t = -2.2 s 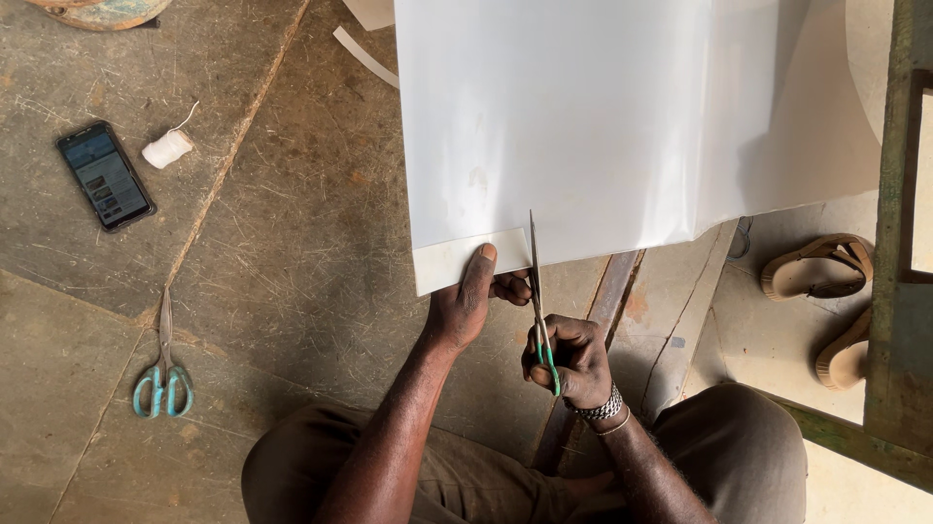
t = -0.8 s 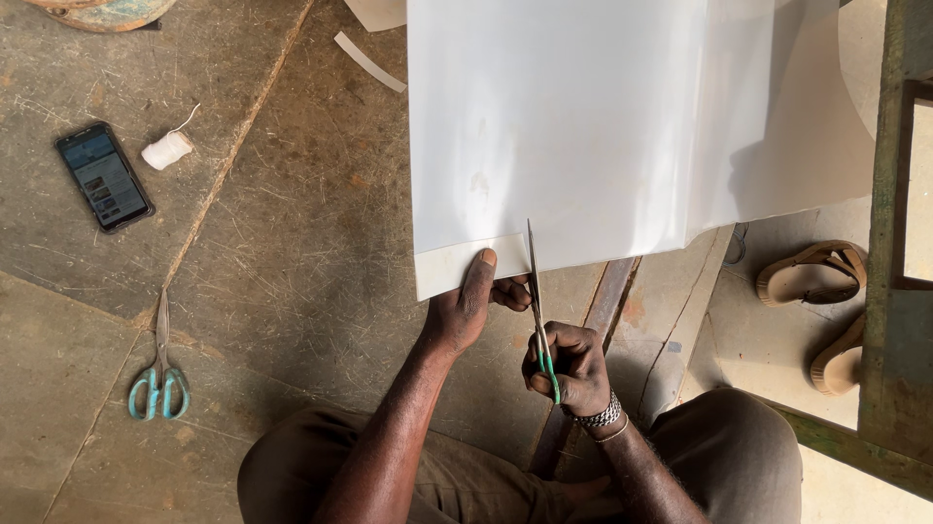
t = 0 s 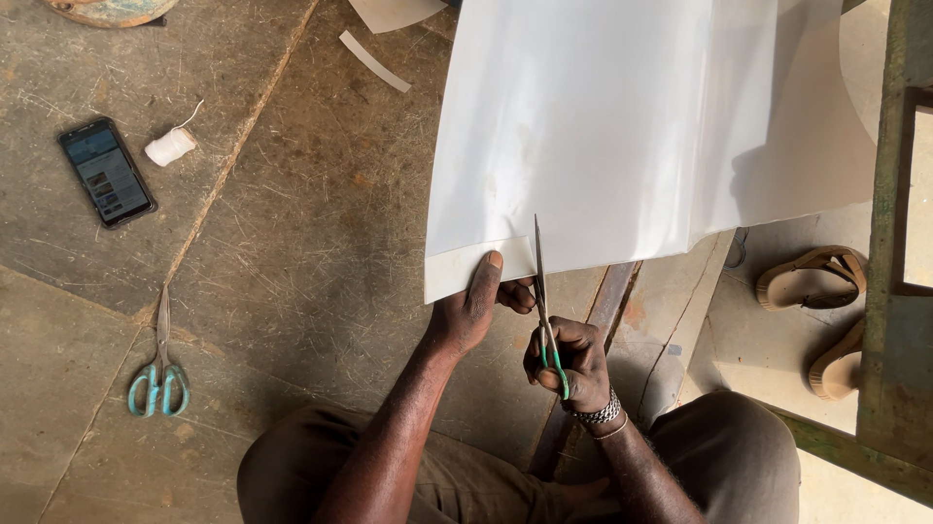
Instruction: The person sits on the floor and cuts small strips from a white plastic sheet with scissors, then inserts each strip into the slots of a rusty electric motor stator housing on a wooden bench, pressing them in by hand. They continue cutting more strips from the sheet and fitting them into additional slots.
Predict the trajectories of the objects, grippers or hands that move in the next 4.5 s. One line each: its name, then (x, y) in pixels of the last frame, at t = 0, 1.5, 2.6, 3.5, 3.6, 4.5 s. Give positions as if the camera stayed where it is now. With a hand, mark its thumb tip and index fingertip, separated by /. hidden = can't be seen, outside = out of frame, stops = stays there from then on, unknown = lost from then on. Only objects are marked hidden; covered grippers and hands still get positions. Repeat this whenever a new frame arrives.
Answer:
large white plastic sheet: (634, 131) (615, 118) (643, 229) (667, 230) (650, 230) (648, 213)
green-handled scissors: (545, 323) (493, 353) (493, 353) (493, 403) (498, 432) (483, 423)
short wide white plastic strip: (474, 269) (454, 267) outside stops
left hand: (495, 259)/(521, 271) (471, 244)/(485, 243) (227, 469)/(206, 468) (498, 445)/(489, 371) (492, 420)/(477, 372) (454, 306)/(455, 254)
right hand: (541, 378)/(542, 357) (547, 305)/(562, 243) (532, 286)/(507, 251) (518, 297)/(528, 252) (505, 298)/(528, 253) (490, 324)/(490, 257)

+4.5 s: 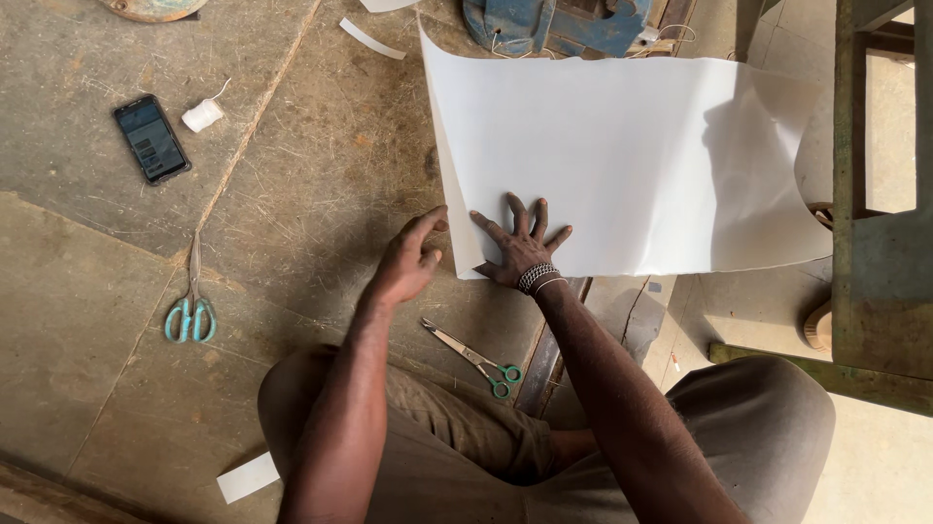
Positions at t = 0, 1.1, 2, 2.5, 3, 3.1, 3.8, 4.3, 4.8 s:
large white plastic sheet: (620, 167) (639, 166) stops
left hand: (444, 253)/(444, 206) (463, 268)/(480, 205) (462, 271)/(482, 210) stops
right hand: (482, 279)/(480, 219) (516, 245)/(538, 194) (523, 257)/(540, 208) (522, 256)/(537, 215) (524, 258)/(536, 214) (523, 258)/(535, 213) (520, 262)/(524, 227) (525, 285)/(519, 237) (523, 281)/(533, 218)

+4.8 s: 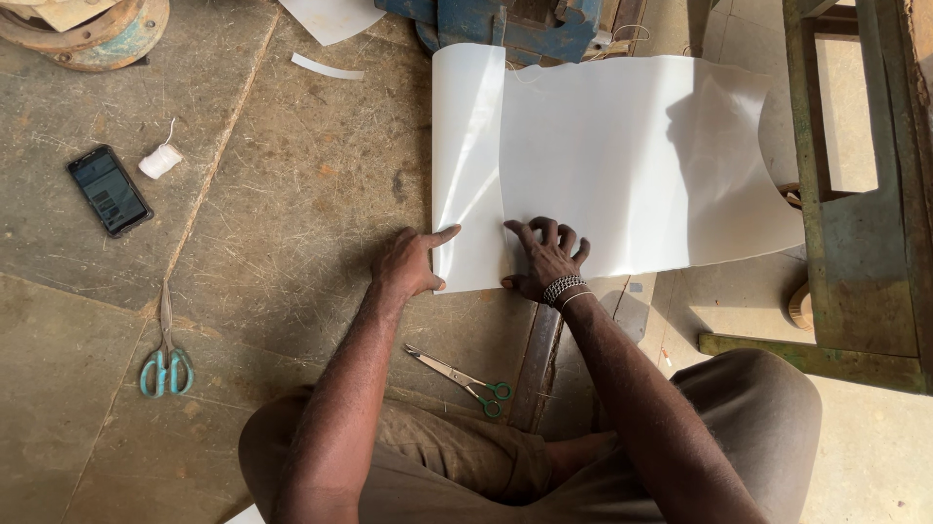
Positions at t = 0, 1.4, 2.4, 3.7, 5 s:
left hand: (443, 292)/(455, 230) (425, 296)/(363, 243) (428, 303)/(365, 243) (437, 301)/(425, 241) (435, 303)/(415, 265)
right hand: (505, 293)/(508, 229) (499, 296)/(528, 209) stops

